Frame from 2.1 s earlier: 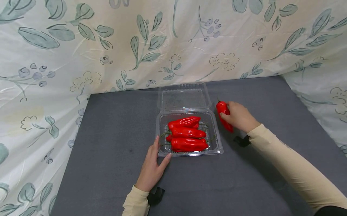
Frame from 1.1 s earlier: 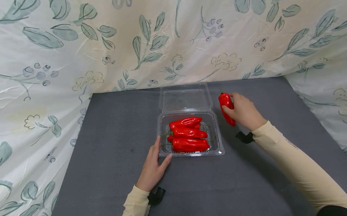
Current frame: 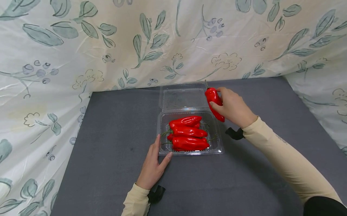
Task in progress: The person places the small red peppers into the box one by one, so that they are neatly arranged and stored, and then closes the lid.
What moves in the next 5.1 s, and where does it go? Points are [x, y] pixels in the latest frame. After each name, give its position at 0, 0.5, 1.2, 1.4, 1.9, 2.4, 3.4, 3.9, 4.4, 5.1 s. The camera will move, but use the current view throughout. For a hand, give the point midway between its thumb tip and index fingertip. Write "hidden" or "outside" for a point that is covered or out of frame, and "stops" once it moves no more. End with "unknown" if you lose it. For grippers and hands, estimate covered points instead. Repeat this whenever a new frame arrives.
small red pepper: [215, 104] [209, 103] [195, 110] [193, 114] [189, 119] [188, 120] [189, 120] [191, 121] stops
left hand: [167, 145] [167, 145] [167, 145] [167, 145] [167, 145] [167, 145] [167, 144] [165, 144] [146, 123] [153, 96]
right hand: [216, 99] [209, 100] [197, 111] [194, 114] [189, 119] [188, 121] [188, 120] [189, 121] [203, 105] [216, 94]

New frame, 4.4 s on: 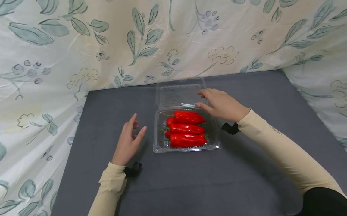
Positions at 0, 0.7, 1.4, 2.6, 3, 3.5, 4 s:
clear plastic box's hinged lid: [181, 94] [181, 94] [182, 95] [183, 87] [186, 98] [187, 115] [188, 125]
left hand: [142, 121] [149, 93] [158, 97] [149, 82] [144, 101] [151, 127] [155, 141]
right hand: [199, 101] [213, 90] [208, 95] [220, 80] [228, 97] [227, 125] [223, 138]

